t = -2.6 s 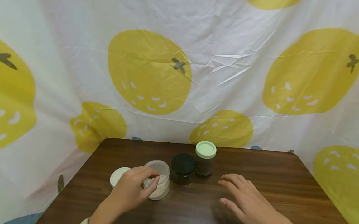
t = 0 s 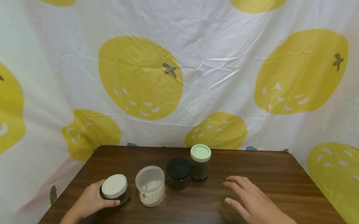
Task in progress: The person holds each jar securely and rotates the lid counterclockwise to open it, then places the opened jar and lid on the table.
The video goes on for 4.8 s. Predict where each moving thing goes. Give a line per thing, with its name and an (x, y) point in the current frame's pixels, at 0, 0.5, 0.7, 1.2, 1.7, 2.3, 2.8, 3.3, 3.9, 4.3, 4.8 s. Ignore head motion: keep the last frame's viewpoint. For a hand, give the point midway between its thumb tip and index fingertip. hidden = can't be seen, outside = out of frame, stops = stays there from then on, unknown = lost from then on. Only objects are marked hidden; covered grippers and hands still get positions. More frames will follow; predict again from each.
small clear jar of dark grains: (118, 195) (116, 183) (120, 181) (142, 188) (166, 195) (186, 198) (197, 200) stops
white screw lid: (114, 186) (111, 175) (117, 172) (140, 179) (165, 185) (186, 188) (198, 191) (202, 191) stops
left hand: (120, 184) (119, 173) (123, 171) (146, 179) (168, 184) (186, 188) (197, 191) (201, 191) (202, 193) stops
right hand: (217, 185) (217, 184) (218, 182) (219, 177) (217, 176) (210, 175) (204, 171) (197, 178) (195, 183) stops

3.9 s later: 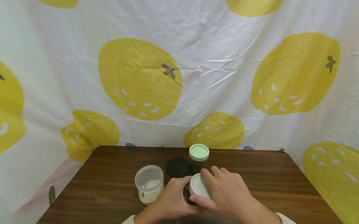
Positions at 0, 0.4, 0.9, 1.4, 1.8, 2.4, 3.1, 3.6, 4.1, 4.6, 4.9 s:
right hand: (194, 181) (195, 181) (194, 182) (193, 184) (192, 185) (193, 188) (199, 162) (192, 175) (191, 179) stops

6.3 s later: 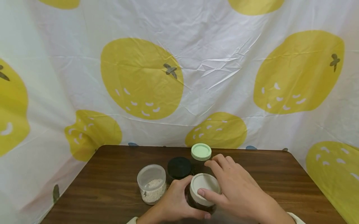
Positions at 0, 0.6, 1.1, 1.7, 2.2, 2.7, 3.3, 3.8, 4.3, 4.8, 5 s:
small clear jar of dark grains: (201, 200) (200, 199) (201, 199) (201, 200) (201, 200) (201, 201) (201, 196) (201, 194) (197, 196) (193, 199) (193, 199)
white screw lid: (205, 189) (204, 188) (205, 189) (205, 191) (206, 191) (207, 190) (215, 181) (237, 175) (246, 195) (249, 204) (249, 204)
left hand: (203, 191) (203, 191) (203, 190) (203, 190) (204, 189) (204, 190) (202, 187) (201, 187) (196, 190) (192, 193) (192, 193)
right hand: (197, 173) (193, 180) (193, 179) (196, 184) (197, 184) (199, 185) (205, 174) (225, 169) (234, 188) (237, 193) (237, 194)

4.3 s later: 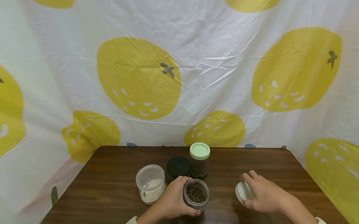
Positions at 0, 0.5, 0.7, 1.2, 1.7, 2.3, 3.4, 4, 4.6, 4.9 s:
small clear jar of dark grains: (196, 195) (193, 199) (193, 198) (188, 202) (176, 207) (143, 211) (136, 195) (135, 203) stops
white screw lid: (245, 194) (248, 203) (248, 203) (250, 203) (252, 205) stops
left hand: (194, 190) (191, 192) (191, 192) (183, 195) (172, 200) (143, 205) (131, 189) (142, 174) (147, 173) (147, 173)
right hand: (233, 186) (236, 192) (236, 193) (235, 193) (233, 191) (234, 191) stops

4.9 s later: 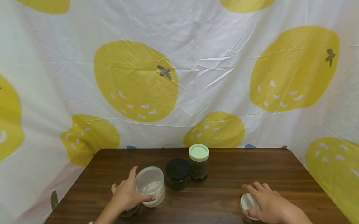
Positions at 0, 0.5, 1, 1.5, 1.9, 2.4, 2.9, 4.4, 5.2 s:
translucent container of white flakes: (151, 189) (153, 188) (154, 182) (158, 180) (170, 188) (188, 191) (192, 193) (195, 195) (196, 201)
translucent screw lid: (150, 179) (152, 178) (154, 171) (157, 167) (172, 174) (191, 178) (197, 180) (197, 182) (198, 190)
left hand: (146, 175) (150, 178) (151, 171) (155, 169) (167, 174) (183, 177) (191, 178) (196, 183) (196, 189)
right hand: (235, 193) (236, 192) (235, 191) (228, 182) (216, 171) (194, 168) (185, 172) (186, 173) (186, 181)

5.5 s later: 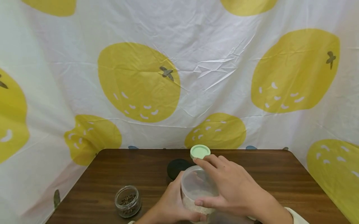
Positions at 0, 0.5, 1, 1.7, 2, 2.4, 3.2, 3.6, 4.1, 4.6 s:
right hand: (190, 173) (190, 168) (189, 176) (190, 180) (186, 170) (185, 171) (189, 181) (190, 162) (190, 175) (192, 183)

